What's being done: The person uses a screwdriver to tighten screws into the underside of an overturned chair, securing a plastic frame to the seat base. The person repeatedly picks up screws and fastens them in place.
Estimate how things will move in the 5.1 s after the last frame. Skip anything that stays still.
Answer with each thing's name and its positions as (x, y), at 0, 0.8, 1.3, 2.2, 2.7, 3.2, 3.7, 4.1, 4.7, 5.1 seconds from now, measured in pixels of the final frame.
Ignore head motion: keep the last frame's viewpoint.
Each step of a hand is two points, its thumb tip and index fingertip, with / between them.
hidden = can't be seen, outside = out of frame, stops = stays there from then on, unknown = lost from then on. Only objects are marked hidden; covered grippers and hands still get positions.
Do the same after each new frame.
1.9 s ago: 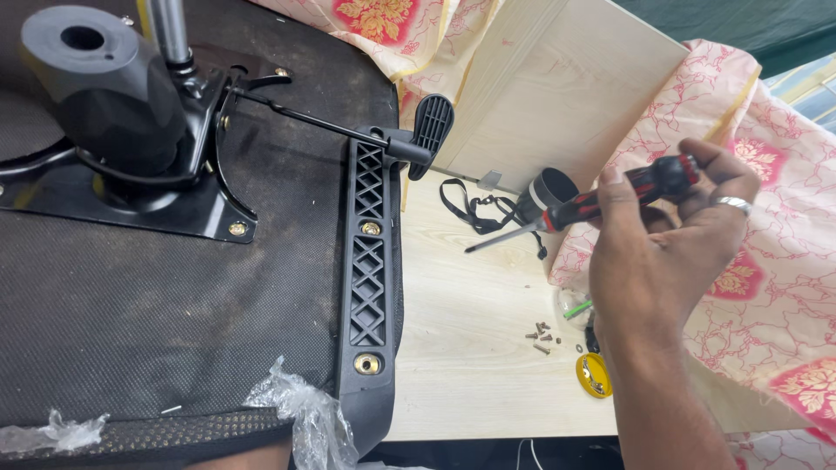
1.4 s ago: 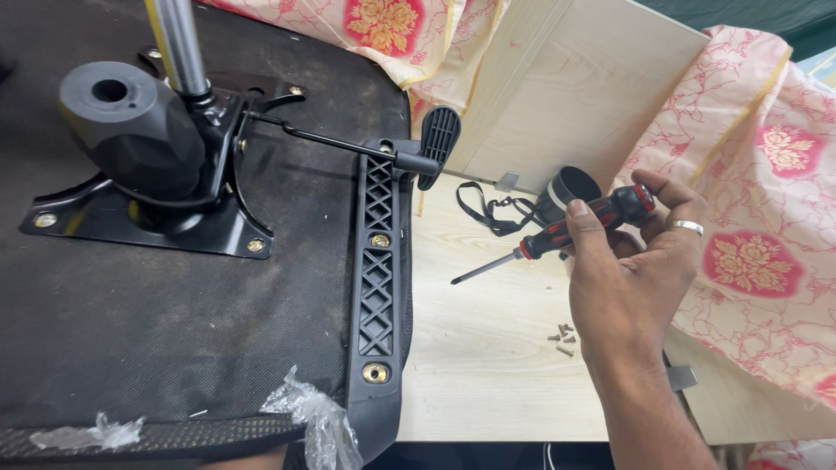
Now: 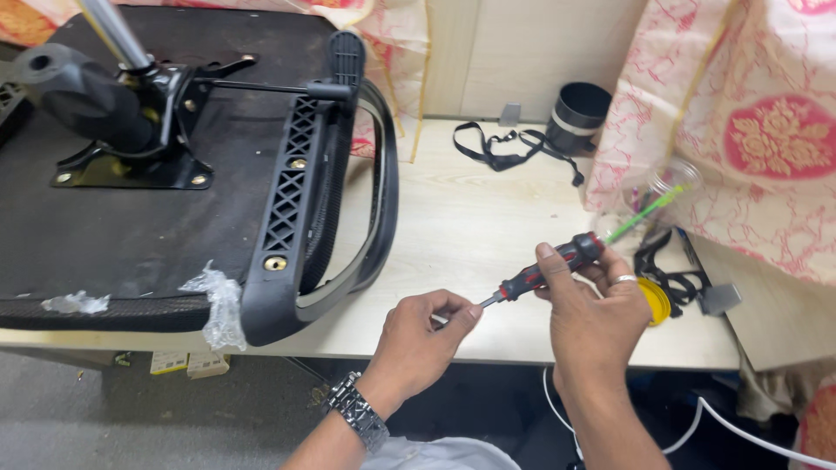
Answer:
red and black screwdriver: (525, 281) (543, 278) (637, 286) (672, 287) (608, 235) (515, 223) (482, 249) (461, 255) (461, 255) (453, 252)
long metal screw: (566, 269) (566, 269) (566, 269) (548, 194) (527, 111) (224, 178) (243, 223) (298, 227) (277, 219) (302, 235)
left hand: (478, 312)/(467, 317) (523, 247)/(532, 257) (558, 262)/(557, 253) (604, 231)/(599, 229) (549, 110)/(534, 92) (238, 173)/(222, 152) (235, 223)/(227, 200) (284, 227)/(279, 206) (260, 215)/(252, 198) (286, 235)/(281, 217)
right hand: (545, 248)/(568, 243) (586, 298)/(571, 302) (685, 301)/(661, 297) (716, 311)/(694, 308) (648, 248)/(625, 241) (557, 224)/(534, 225) (521, 246)/(503, 251) (498, 250)/(482, 255) (495, 248)/(480, 255) (488, 244)/(475, 251)

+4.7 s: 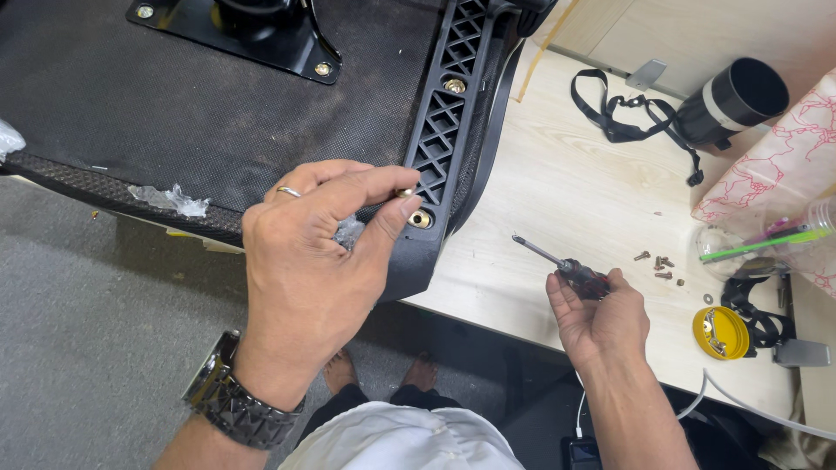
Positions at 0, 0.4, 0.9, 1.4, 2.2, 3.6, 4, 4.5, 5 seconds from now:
red and black screwdriver: (568, 268) (561, 262) (559, 256) (640, 183) (576, 169) (508, 186) (507, 182) (481, 160) (477, 143)
long metal screw: (406, 192) (423, 214) (422, 221) (413, 232) (414, 247) (410, 253) (412, 251) stops
left hand: (411, 199)/(409, 173) (428, 228)/(429, 203) (429, 240)/(419, 208) (422, 244)/(409, 222) (421, 266)/(411, 234) (422, 270)/(413, 240) (421, 269)/(412, 239) (420, 264)/(411, 232) (420, 260)/(410, 233)
right hand: (619, 277)/(593, 275) (613, 271)/(589, 270) (613, 258)/(591, 262) (703, 155)/(802, 132) (550, 173)/outside (484, 207)/outside (475, 214)/outside unknown

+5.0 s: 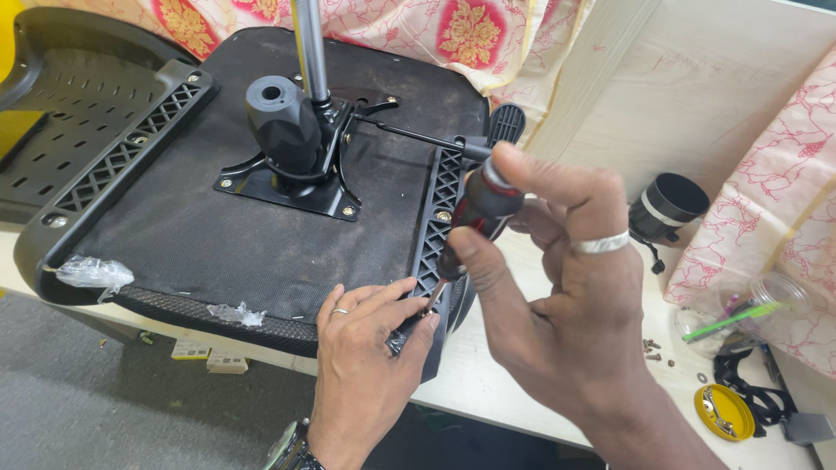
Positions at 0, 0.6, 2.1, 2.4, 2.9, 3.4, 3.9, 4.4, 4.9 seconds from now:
red and black screwdriver: (464, 235) (466, 231) (470, 235) (469, 233) (425, 242) (421, 238) (416, 235) (411, 244) (440, 264)
long metal screw: (426, 312) (426, 314) (425, 305) (424, 303) (425, 304) (379, 325) (378, 322) (373, 334) (375, 346)
left hand: (433, 322)/(423, 305) (432, 324)/(423, 304) (432, 315)/(423, 300) (431, 313)/(422, 299) (434, 308)/(424, 299) (444, 369)/(354, 346) (451, 359)/(384, 340) (447, 345)/(382, 345) (448, 347)/(384, 340)
right hand: (460, 243)/(512, 160) (451, 235)/(506, 149) (471, 224)/(551, 173) (473, 214)/(555, 154) (425, 233)/(480, 164) (443, 235)/(470, 159) (438, 228)/(465, 160) (434, 241)/(475, 154) (432, 241)/(516, 165)

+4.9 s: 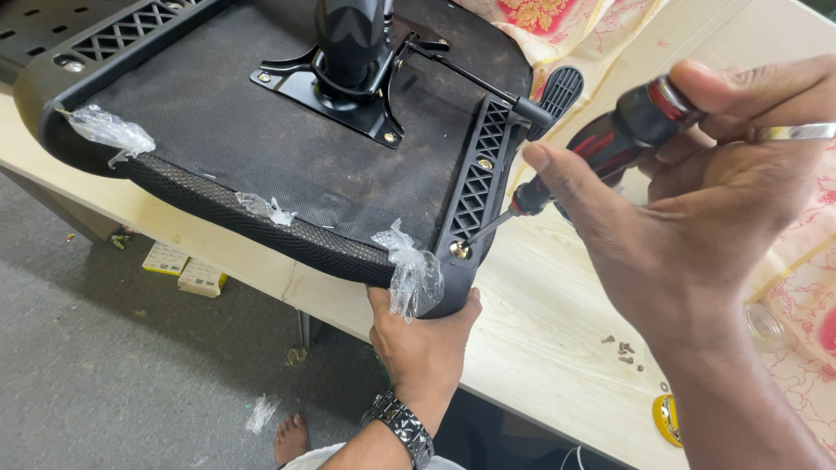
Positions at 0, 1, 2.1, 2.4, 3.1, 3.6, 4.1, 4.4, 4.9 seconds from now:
red and black screwdriver: (555, 179) (574, 183) (561, 174) (568, 179) (561, 176) (555, 181) (548, 181) (548, 187) (590, 206)
long metal screw: (460, 248) (472, 253) (474, 250) (473, 255) (467, 249) (466, 240) (463, 237) (472, 244) (517, 274)
left hand: (476, 294)/(410, 274) (483, 297)/(412, 273) (483, 295)/(413, 269) (485, 299)/(422, 275) (485, 301)/(447, 293) (477, 298)/(431, 288) (476, 303)/(434, 292) (479, 302)/(436, 292) (486, 310)/(441, 283)
right hand: (548, 157)/(693, 81) (583, 138)/(710, 111) (569, 141)/(689, 96) (568, 127)/(700, 75) (568, 135)/(694, 72) (569, 167)/(693, 118) (567, 169)/(670, 125) (548, 166)/(655, 121) (584, 187)/(697, 146)

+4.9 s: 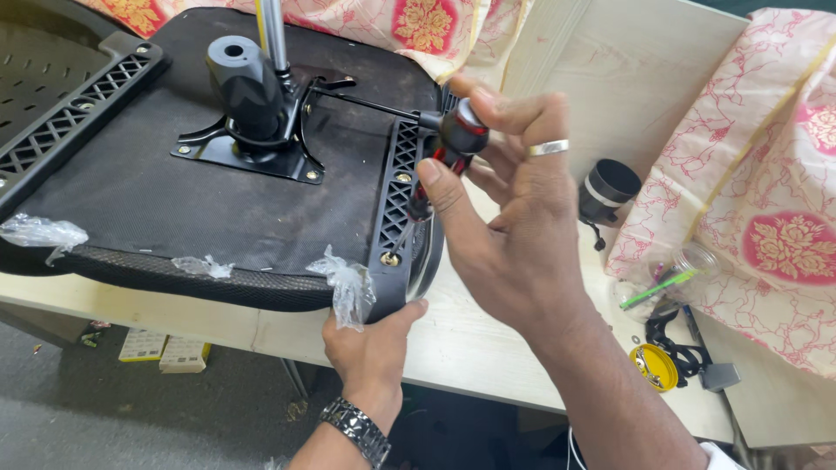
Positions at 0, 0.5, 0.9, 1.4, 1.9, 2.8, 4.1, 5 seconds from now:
red and black screwdriver: (430, 187) (416, 200) (398, 195) (415, 192) (427, 196) (404, 190) (431, 195) (400, 184)
long metal screw: (389, 257) (376, 279) (362, 279) (372, 277) (377, 268) (365, 271) (384, 265) (370, 265)
right hand: (421, 173)/(487, 119) (403, 173)/(467, 127) (386, 168)/(444, 127) (387, 175)/(453, 125) (405, 168)/(473, 134) (401, 164)/(461, 122) (422, 158)/(482, 131) (390, 162)/(454, 115)

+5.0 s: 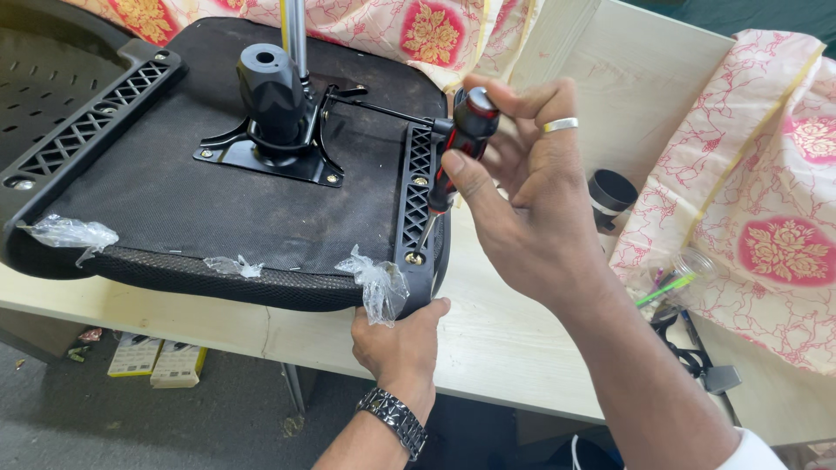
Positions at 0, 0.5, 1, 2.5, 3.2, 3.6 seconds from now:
red and black screwdriver: (447, 179) (448, 188) (462, 194) (452, 185) (446, 187) (446, 181)
right hand: (438, 158)/(501, 113) (436, 176)/(455, 129) (447, 204)/(472, 174) (446, 156)/(495, 106) (429, 155)/(491, 110) (438, 150)/(494, 116)

